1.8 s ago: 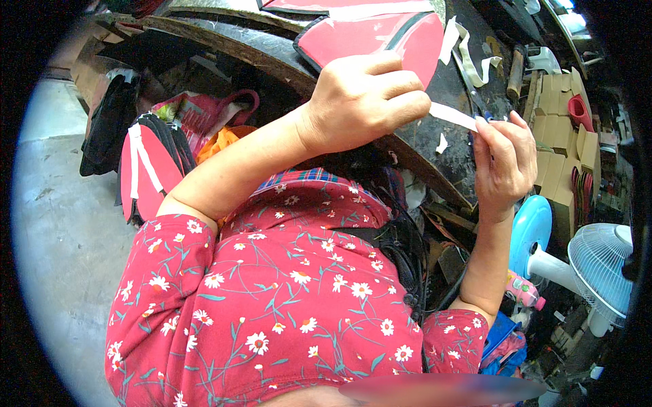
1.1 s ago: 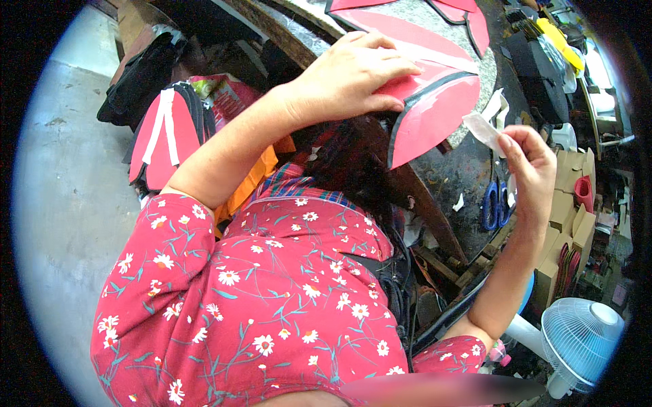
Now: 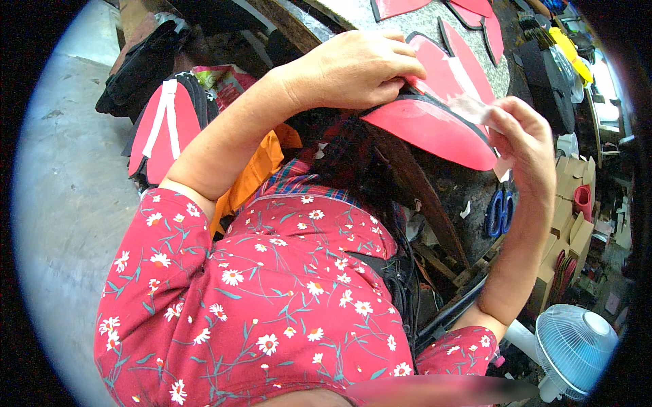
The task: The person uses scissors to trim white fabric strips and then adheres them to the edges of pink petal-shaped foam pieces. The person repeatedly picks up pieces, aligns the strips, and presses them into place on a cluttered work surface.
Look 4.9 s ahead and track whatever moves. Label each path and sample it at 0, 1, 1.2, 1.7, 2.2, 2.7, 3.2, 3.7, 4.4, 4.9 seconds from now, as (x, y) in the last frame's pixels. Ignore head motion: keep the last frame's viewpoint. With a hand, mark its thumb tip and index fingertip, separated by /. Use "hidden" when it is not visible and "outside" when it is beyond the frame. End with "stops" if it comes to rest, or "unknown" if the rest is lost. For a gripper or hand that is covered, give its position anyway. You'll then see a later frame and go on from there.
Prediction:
pink petal-shaped foam piece with black edging: (438, 102) (458, 107) (460, 102) (452, 90) (444, 75) (437, 69) (427, 65) (448, 82) stops
long white fabric strip: (471, 110) (475, 128) (474, 127) (476, 129) (476, 120) (474, 121) (479, 128) (469, 116) (490, 126) (493, 126)
blue-handled scissors: (501, 198) (501, 198) (501, 198) (501, 198) (501, 198) (501, 198) (501, 198) (503, 205) (504, 226) (502, 201)
left hand: (395, 79)/(417, 76) (429, 131)/(449, 110) (431, 142)/(454, 112) (439, 161)/(466, 128) (436, 149)/(456, 107) (448, 157)/(469, 118) (438, 162)/(479, 134) (401, 128)/(438, 101) (463, 149)/(469, 129) (462, 149)/(471, 129)
right hand: (493, 108)/(485, 112) (491, 130)/(490, 140) (482, 127)/(481, 139) (475, 120)/(476, 134) (487, 123)/(487, 134) (478, 134)/(484, 146) (510, 170)/(519, 170) (494, 228)/(504, 212) (484, 243)/(494, 237) (481, 211)/(490, 218)

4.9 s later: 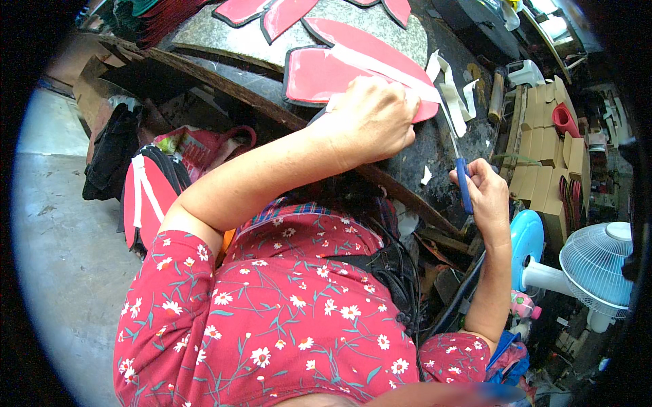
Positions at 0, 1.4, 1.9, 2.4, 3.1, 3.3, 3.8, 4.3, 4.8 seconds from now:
pink petal-shaped foam piece with black edging: (357, 69) (282, 139) (162, 174) (145, 179) stops
long white fabric strip: (416, 91) hidden (158, 166) (149, 168) stops
second pink petal-shaped foam piece with black edging: (270, 12) (270, 12) (270, 12) (270, 12) (264, 4) (275, 26) (365, 59) stops
left hand: (403, 124)/(406, 101) (233, 141)/(249, 120) (169, 212)/(165, 193) (277, 86)/(285, 53) (312, 33)/(290, 6) (302, 66)/(292, 38) (355, 107)/(369, 70) (360, 103)/(371, 67) (362, 103)/(372, 67)
right hand: (450, 174)/(465, 177) (398, 143)/(396, 115) (397, 127)/(390, 111) (381, 130)/(372, 117) (386, 128)/(378, 115) (387, 128)/(379, 114) (451, 97)/(454, 87) (472, 97)/(476, 92) (440, 71)/(434, 56)

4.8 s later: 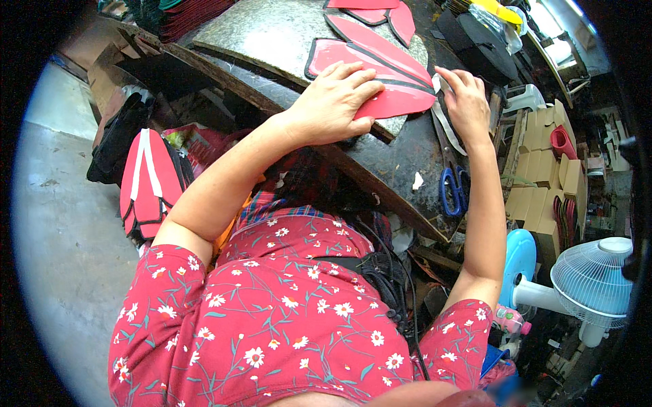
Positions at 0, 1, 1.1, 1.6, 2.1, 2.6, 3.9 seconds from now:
second pink petal-shaped foam piece with black edging: (375, 71) (359, 60) (359, 60) (359, 60) (359, 60) (359, 60) (365, 80)
short white fabric strip: (438, 86) (423, 105) (422, 101) (400, 113) (415, 114) (392, 117) (368, 81)
left hand: (368, 118)/(379, 83) (433, 96)/(427, 102) (430, 93)/(425, 102) (420, 97)/(421, 113) (410, 95)/(403, 114) (394, 99)/(394, 122) (342, 93)/(360, 68)
right hand: (446, 89)/(440, 74) (485, 84)/(481, 83) (489, 82)/(484, 81) (428, 111)/(424, 98) (437, 117)/(433, 130) (419, 128)/(421, 117) (384, 73)/(389, 82)

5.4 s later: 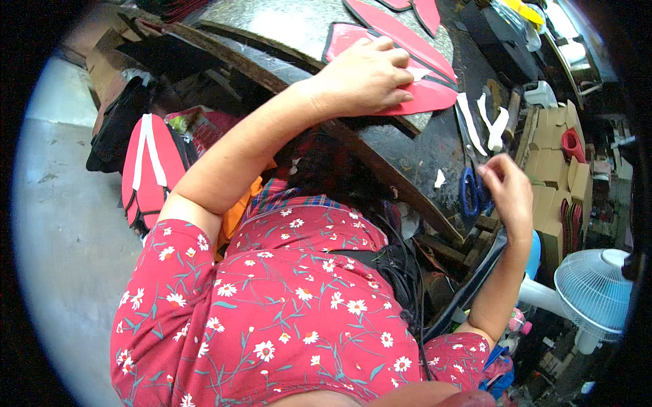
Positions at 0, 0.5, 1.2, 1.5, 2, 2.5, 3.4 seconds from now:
blue-handled scissors: (471, 171) (485, 179) (457, 136) (447, 134) (461, 130) (457, 136) (448, 132)
second pink petal-shaped foam piece with black edging: (405, 63) (398, 81) (384, 86) stops
short white fabric strip: (418, 74) (392, 90) stops
left hand: (401, 96)/(410, 79) (395, 80)/(398, 60) (416, 67)/(417, 66) (410, 61)/(413, 57) (402, 64)/(405, 66) (404, 59)/(430, 55) (401, 63)/(416, 69)
right hand: (480, 168)/(490, 170) (486, 193)/(488, 184) (452, 170)/(482, 150) (442, 169)/(469, 145) (460, 160)/(486, 142) (457, 169)/(481, 147) (446, 166)/(472, 148)

